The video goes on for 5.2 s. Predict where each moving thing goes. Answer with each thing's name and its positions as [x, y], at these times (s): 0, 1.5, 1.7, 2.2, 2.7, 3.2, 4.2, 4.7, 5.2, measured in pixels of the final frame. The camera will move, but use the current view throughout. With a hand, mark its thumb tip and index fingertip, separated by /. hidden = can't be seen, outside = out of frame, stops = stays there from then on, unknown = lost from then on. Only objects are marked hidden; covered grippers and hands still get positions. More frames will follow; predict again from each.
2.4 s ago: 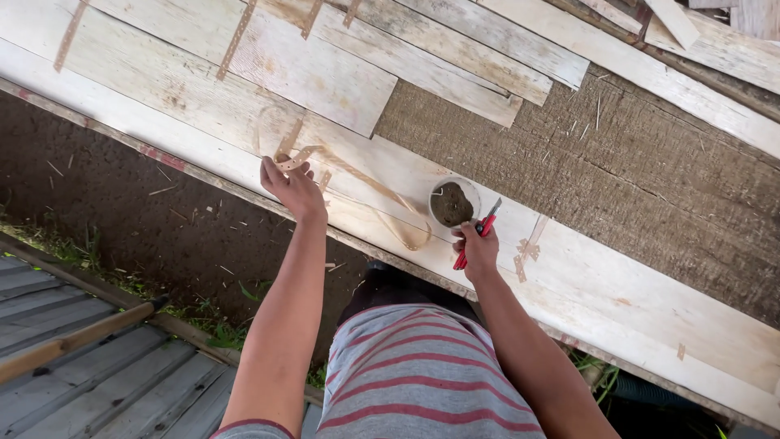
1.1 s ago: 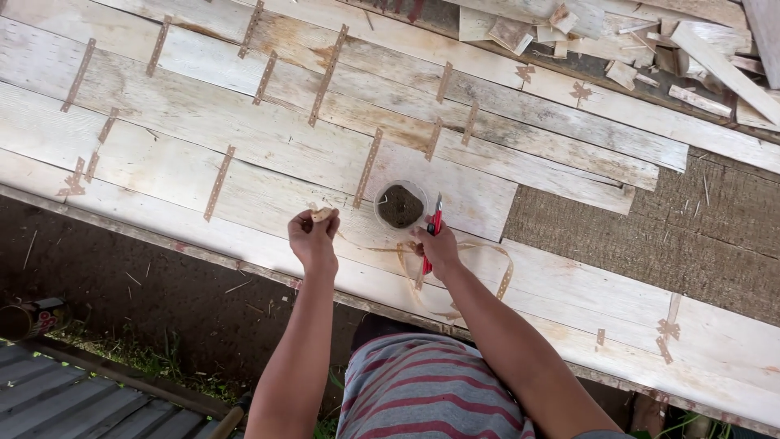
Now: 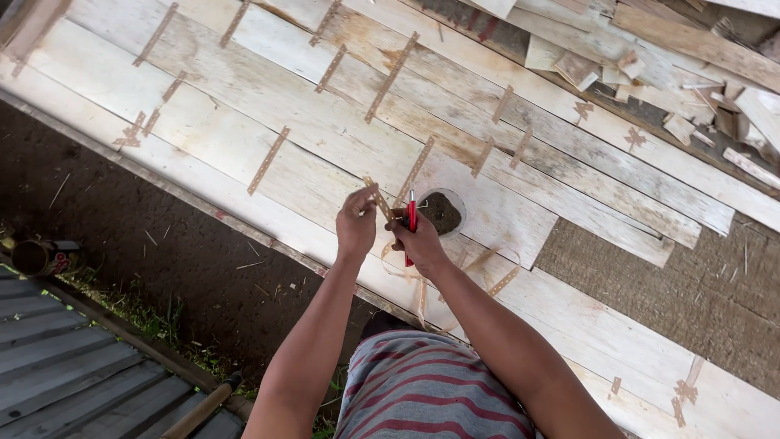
red utility knife: [411, 224] [482, 289] [472, 297] [568, 322] [658, 334] [649, 323] outside outside outside
long perforated brown paper tape: [408, 271] [368, 233] [369, 236] [373, 259] stops
left hand: [370, 208]/[378, 187] [453, 293]/[462, 267] [462, 301]/[472, 280] [507, 306]/[492, 270] [554, 296]/[539, 259] [559, 302]/[543, 259] outside/[779, 205] outside outside
right hand: [388, 223]/[390, 214] [470, 280]/[471, 275] [461, 286]/[461, 280] [559, 313]/[559, 307] [644, 335]/[644, 326] [640, 325]/[638, 320] outside outside outside

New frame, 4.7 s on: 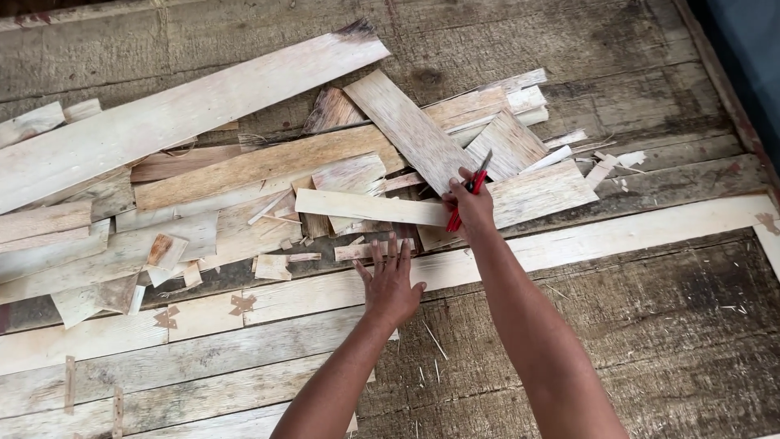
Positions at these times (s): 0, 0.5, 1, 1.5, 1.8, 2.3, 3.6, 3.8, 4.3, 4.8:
red utility knife: [469, 190] [486, 250] outside outside outside outside outside outside outside outside
short pinkish-brown veneer piece: [411, 130] [427, 152] [377, 384] outside outside outside outside outside outside outside
left hand: [424, 284]/[405, 241] [416, 295]/[392, 264] outside outside outside outside outside outside outside outside
right hand: [451, 181]/[460, 172] [474, 231]/[470, 228] outside outside outside outside outside outside outside outside

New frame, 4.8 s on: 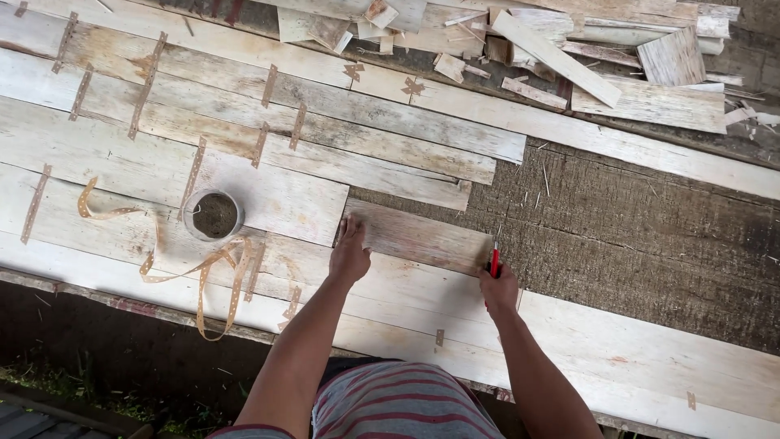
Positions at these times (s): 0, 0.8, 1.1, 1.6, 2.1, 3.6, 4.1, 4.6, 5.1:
red utility knife: [495, 262] [507, 277] [487, 254] [438, 148] [368, 4] outside [461, 74] [452, 80] [462, 95]
short pinkish-brown veneer piece: [416, 238] [430, 226] [407, 207] [362, 113] [346, 91] stops
long wide pale veneer strip with a dark tip: hidden hidden hidden outside outside outside [426, 10] [420, 19] [420, 24]
left hand: [368, 251]/[363, 226] [362, 235]/[353, 214] [328, 216]/[321, 198] [271, 108]/[269, 94] outside outside [212, 43]/[201, 47] [206, 50]/[201, 60] [197, 39]/[199, 44]
right hand: [480, 270]/[485, 272] [496, 260]/[502, 265] [475, 238]/[482, 240] [424, 138]/[429, 137] outside outside [452, 63]/[459, 57] [440, 68]/[448, 64] [454, 81]/[460, 79]

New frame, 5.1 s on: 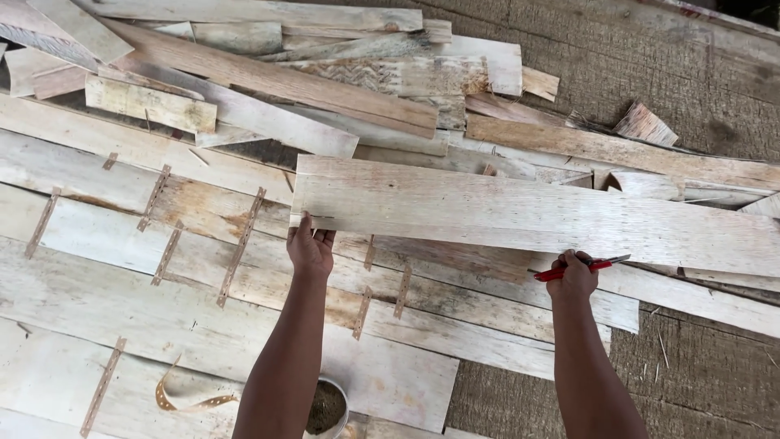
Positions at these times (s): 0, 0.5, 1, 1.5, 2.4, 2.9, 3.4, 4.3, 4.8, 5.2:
red utility knife: [580, 268] [640, 358] outside outside outside outside outside outside outside outside
long wide pale veneer strip with a dark tip: [561, 221] [625, 309] outside outside outside outside outside outside outside outside
left hand: [307, 213]/[305, 214] [346, 261]/[339, 261] [426, 390]/[416, 388] outside/[432, 435] outside/[465, 429] outside/[490, 430] [560, 437]/[536, 387] [557, 434]/[533, 386] outside/[535, 388] outside/[531, 386]
right hand: [569, 251]/[578, 252] [633, 335]/[644, 342] outside outside outside outside outside outside outside outside

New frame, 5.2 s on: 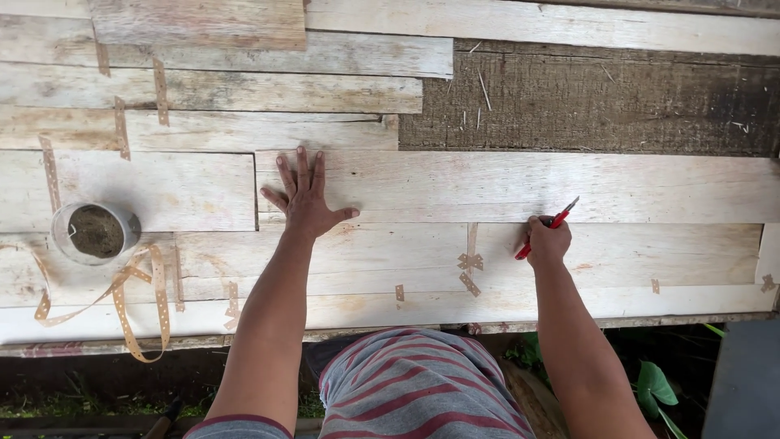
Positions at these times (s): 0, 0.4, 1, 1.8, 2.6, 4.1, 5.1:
red utility knife: [546, 228] [546, 229] [548, 229] [546, 230] [542, 227] [549, 338] [682, 333]
left hand: [358, 212]/[320, 153] [355, 217]/[319, 153] [359, 216]/[320, 154] [357, 215]/[321, 153] [358, 213]/[324, 155] [420, 306]/[411, 268] [627, 267]/[613, 229]
right hand: [531, 218]/[541, 219] [531, 219]/[538, 220] [531, 220]/[541, 220] [529, 221]/[538, 221] [530, 223]/[535, 222] [543, 326]/[550, 319] [683, 321]/[677, 315]

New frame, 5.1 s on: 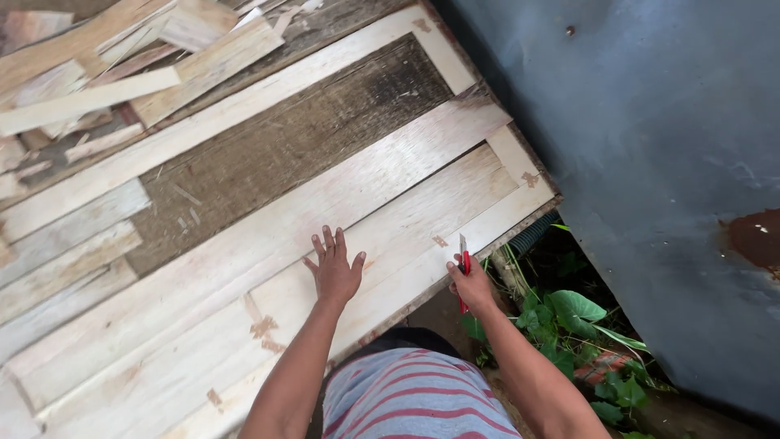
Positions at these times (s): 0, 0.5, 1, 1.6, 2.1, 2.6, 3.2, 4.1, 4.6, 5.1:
red utility knife: [463, 272] [492, 225] [520, 150] [511, 144] [492, 126] [473, 104] [475, 105] [494, 130] [502, 142] [506, 149]
left hand: [362, 253]/[338, 231] [394, 206]/[374, 182] [463, 137]/[436, 116] [489, 132]/[464, 108] [488, 133]/[465, 107] [483, 137]/[463, 111] stops
right hand: [450, 263]/[456, 258] [478, 221]/[485, 217] [510, 157]/[518, 145] [504, 152]/[506, 131] [489, 132]/[493, 133] [471, 112]/[478, 114] [474, 113]/[480, 114] [494, 139]/[500, 140] [502, 149]/[508, 152] [506, 157]/[513, 159]

